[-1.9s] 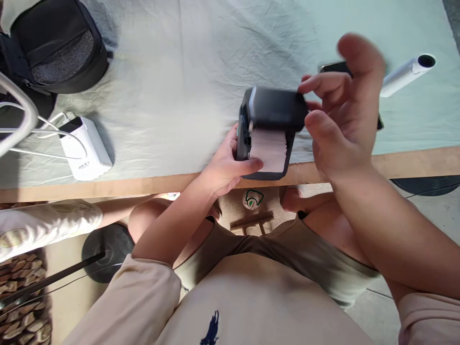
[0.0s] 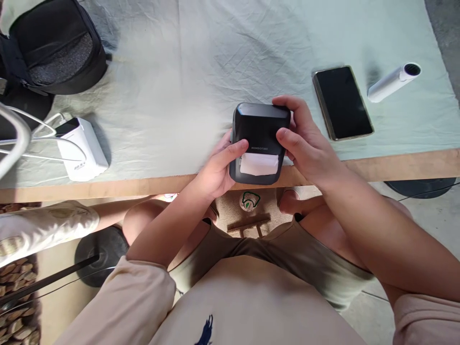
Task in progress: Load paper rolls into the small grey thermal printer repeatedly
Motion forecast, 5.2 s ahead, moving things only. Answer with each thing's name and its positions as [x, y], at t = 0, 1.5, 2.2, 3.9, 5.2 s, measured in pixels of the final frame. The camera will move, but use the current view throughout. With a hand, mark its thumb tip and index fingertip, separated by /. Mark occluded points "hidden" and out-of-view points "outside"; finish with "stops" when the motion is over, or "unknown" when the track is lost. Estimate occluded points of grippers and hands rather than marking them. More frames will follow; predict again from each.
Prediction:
small grey thermal printer: [259, 143] [262, 144] [264, 140] [263, 135] [262, 138]
thick white paper roll with narrow core: [259, 164] [260, 165] [269, 143] [301, 114] [301, 114]
thin white paper roll with wide black core: [394, 83] [394, 83] [394, 83] [394, 83] [287, 121]
left hand: [252, 131]/[257, 129] [231, 117]/[254, 130] [251, 125]/[260, 135] [240, 124]/[261, 129] [247, 122]/[256, 135]
right hand: [273, 130]/[263, 107] [263, 161]/[264, 100] [277, 140]/[271, 134] [368, 89]/[418, 48] [272, 138]/[294, 110]

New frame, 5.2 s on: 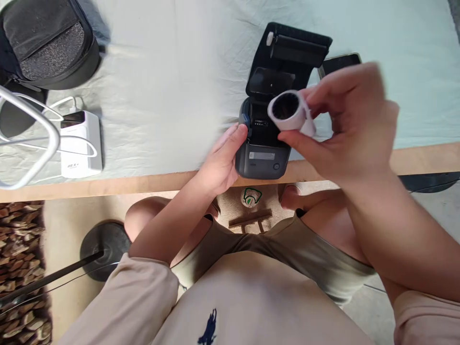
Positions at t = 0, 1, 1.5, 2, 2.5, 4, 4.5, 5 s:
small grey thermal printer: [264, 132] [266, 127] [261, 140] [261, 142] [263, 139] [271, 134] stops
thin white paper roll with wide black core: [292, 113] [266, 143] [258, 166] [260, 165] [264, 157] [276, 142] [449, 23] [417, 62]
left hand: [249, 115]/[258, 130] [269, 149]/[257, 128] [253, 127]/[257, 123] [230, 111]/[252, 123] [231, 113]/[257, 121] [261, 123]/[261, 127] [251, 116]/[253, 129] [252, 116]/[255, 129]
right hand: [276, 132]/[299, 101] [318, 98]/[324, 49] [254, 143]/[261, 101] [265, 136]/[259, 101] [264, 142]/[278, 99] [276, 149]/[269, 127] [401, 52]/[418, 18] [368, 75]/[369, 61]

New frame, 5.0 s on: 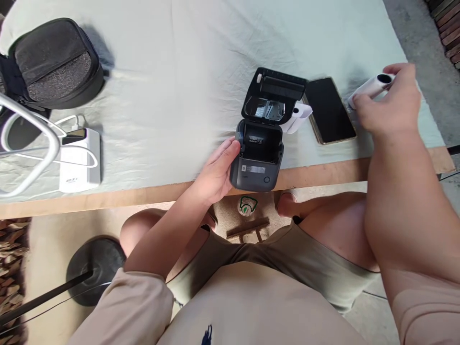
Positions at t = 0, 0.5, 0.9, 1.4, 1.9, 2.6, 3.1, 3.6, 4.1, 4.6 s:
small grey thermal printer: [259, 144] [260, 143] [260, 143] [260, 143] [259, 148] [259, 142] [257, 151] [253, 155] [255, 154] [260, 142]
thick white paper roll with narrow core: [296, 118] [289, 125] [296, 119] [351, 84] [273, 141] [260, 154] [257, 172] [252, 174] [252, 175] [263, 150]
left hand: [243, 132]/[247, 142] [244, 133]/[247, 143] [243, 133]/[247, 142] [243, 134]/[247, 143] [246, 134]/[252, 139] [262, 159]/[248, 141] [256, 158]/[245, 136] [230, 126]/[251, 139] [230, 127]/[244, 139] [249, 139]/[253, 141]
right hand: [339, 96]/[339, 85] [275, 131]/[277, 115] [284, 129]/[283, 117] [333, 93]/[341, 68] [275, 148]/[260, 132] [295, 127]/[308, 99] [260, 144]/[257, 118] [252, 156]/[250, 124] [258, 166]/[254, 121] [278, 129]/[282, 123]

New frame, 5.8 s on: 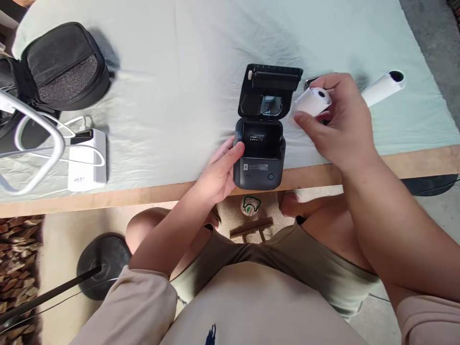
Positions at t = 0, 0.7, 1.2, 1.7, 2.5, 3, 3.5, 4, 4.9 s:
small grey thermal printer: [261, 142] [262, 140] [261, 139] [261, 140] [262, 143] [261, 138] [262, 138] [260, 153] [259, 155]
thick white paper roll with narrow core: [310, 103] [296, 122] stops
thin white paper roll with wide black core: [383, 88] [382, 86] [403, 56] [377, 67] [273, 141] [263, 153] [260, 159] [258, 178] [258, 179]
left hand: [247, 134]/[252, 142] [247, 134]/[252, 140] [248, 135]/[253, 141] [248, 135]/[253, 139] [256, 139]/[255, 139] [248, 135]/[250, 141] [265, 166]/[251, 139] [263, 170]/[250, 138] [260, 148]/[252, 139]
right hand: [290, 119]/[304, 94] [358, 97]/[386, 71] [379, 79]/[400, 48] [335, 89]/[379, 28] [273, 140]/[255, 134] [263, 152]/[265, 162] [290, 131]/[304, 101] [258, 154]/[260, 118] [255, 158]/[257, 123]

